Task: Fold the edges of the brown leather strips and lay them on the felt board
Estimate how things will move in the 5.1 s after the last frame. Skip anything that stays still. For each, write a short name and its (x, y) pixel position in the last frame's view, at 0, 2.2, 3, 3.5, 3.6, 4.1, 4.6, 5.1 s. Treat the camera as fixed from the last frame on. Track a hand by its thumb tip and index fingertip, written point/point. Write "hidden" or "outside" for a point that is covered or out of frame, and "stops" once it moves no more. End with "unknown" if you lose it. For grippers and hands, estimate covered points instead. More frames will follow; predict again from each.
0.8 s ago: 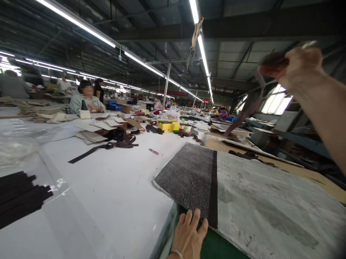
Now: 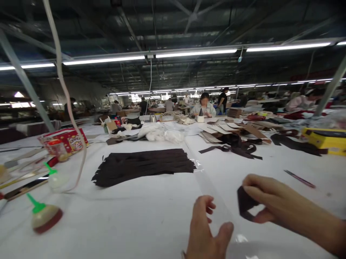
dark brown leather strip: (245, 201) (150, 248) (136, 249) (134, 248) (133, 248) (131, 249) (127, 249) (136, 245)
left hand: (226, 227)/(214, 203) (92, 247)/(90, 240) outside outside outside outside outside outside

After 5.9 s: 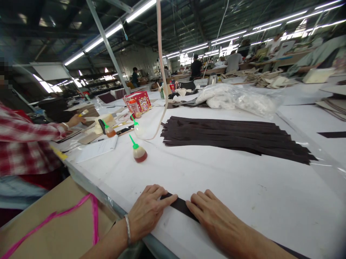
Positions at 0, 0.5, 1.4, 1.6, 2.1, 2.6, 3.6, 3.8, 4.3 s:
dark brown leather strip: (230, 224) (237, 232) outside outside outside outside outside outside outside
left hand: (161, 203)/(178, 197) (164, 203)/(183, 199) (207, 230)/(228, 221) (205, 231)/(231, 225) outside outside unknown
right hand: (197, 211)/(190, 212) (218, 222)/(209, 224) outside outside outside outside outside outside outside

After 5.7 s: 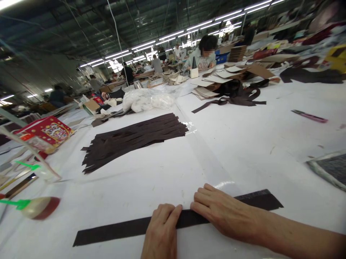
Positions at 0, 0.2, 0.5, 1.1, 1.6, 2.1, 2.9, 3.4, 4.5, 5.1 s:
dark brown leather strip: (185, 219) (188, 218) (181, 220) (174, 219) (176, 221) (178, 223) (188, 222) (192, 217) (202, 217) (209, 219)
left hand: (168, 223)/(182, 208) (172, 225)/(184, 210) (172, 224)/(186, 210) (171, 220)/(191, 210) (189, 220)/(201, 208) (200, 219)/(215, 209) (213, 216)/(233, 206) (220, 215)/(240, 202) (232, 217)/(253, 200) (250, 215)/(269, 201)
right hand: (201, 208)/(200, 216) (204, 211)/(208, 218) (209, 215)/(208, 216) (227, 213)/(218, 210) (235, 212)/(225, 209) (243, 210)/(234, 208) (269, 208)/(258, 205) (273, 205)/(268, 208) (288, 206)/(280, 207) (305, 212)/(282, 203)

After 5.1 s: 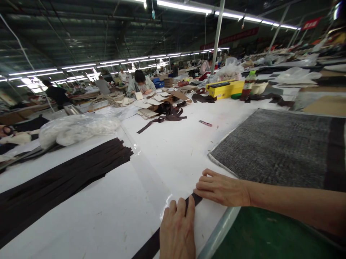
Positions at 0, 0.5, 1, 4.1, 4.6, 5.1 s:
dark brown leather strip: (149, 249) (141, 258) outside (34, 199) hidden hidden
left hand: (182, 218)/(191, 197) (178, 232)/(183, 208) (177, 238)/(180, 213) outside unknown
right hand: (205, 195)/(196, 194) (207, 197)/(193, 196) (211, 198)/(191, 194) (98, 160)/(94, 161) (134, 196)/(129, 195) outside

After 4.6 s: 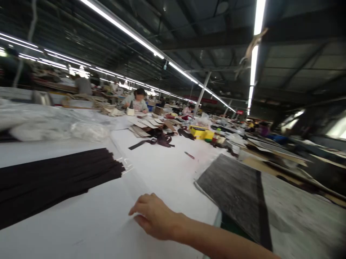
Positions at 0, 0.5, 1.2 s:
right hand: (141, 215)/(134, 213) outside/(284, 250) (280, 250)/(280, 255)

